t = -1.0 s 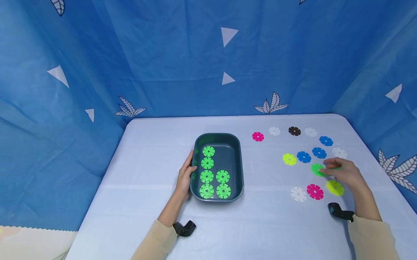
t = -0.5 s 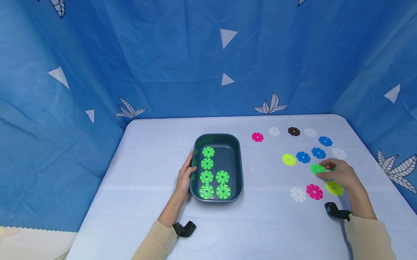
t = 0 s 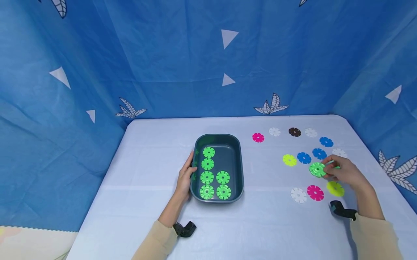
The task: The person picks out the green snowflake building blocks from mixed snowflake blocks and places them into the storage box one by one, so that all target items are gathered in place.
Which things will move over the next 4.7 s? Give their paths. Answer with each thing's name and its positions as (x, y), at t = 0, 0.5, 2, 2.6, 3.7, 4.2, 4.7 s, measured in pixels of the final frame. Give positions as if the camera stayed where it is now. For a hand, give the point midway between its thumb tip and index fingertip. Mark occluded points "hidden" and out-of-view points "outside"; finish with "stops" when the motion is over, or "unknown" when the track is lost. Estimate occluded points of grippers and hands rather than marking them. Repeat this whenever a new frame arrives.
green snowflake block: (317, 170) (283, 162) (222, 162) stops
right hand: (325, 168) (289, 159) (223, 158) (224, 161) (237, 151) (291, 155) (342, 160)

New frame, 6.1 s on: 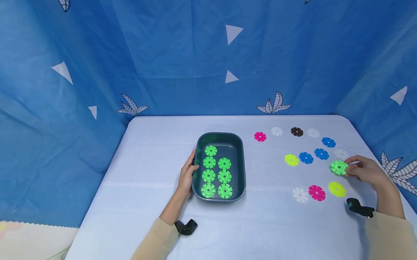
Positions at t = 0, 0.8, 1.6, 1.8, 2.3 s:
green snowflake block: hidden (275, 147) (226, 146) (225, 148) (224, 150)

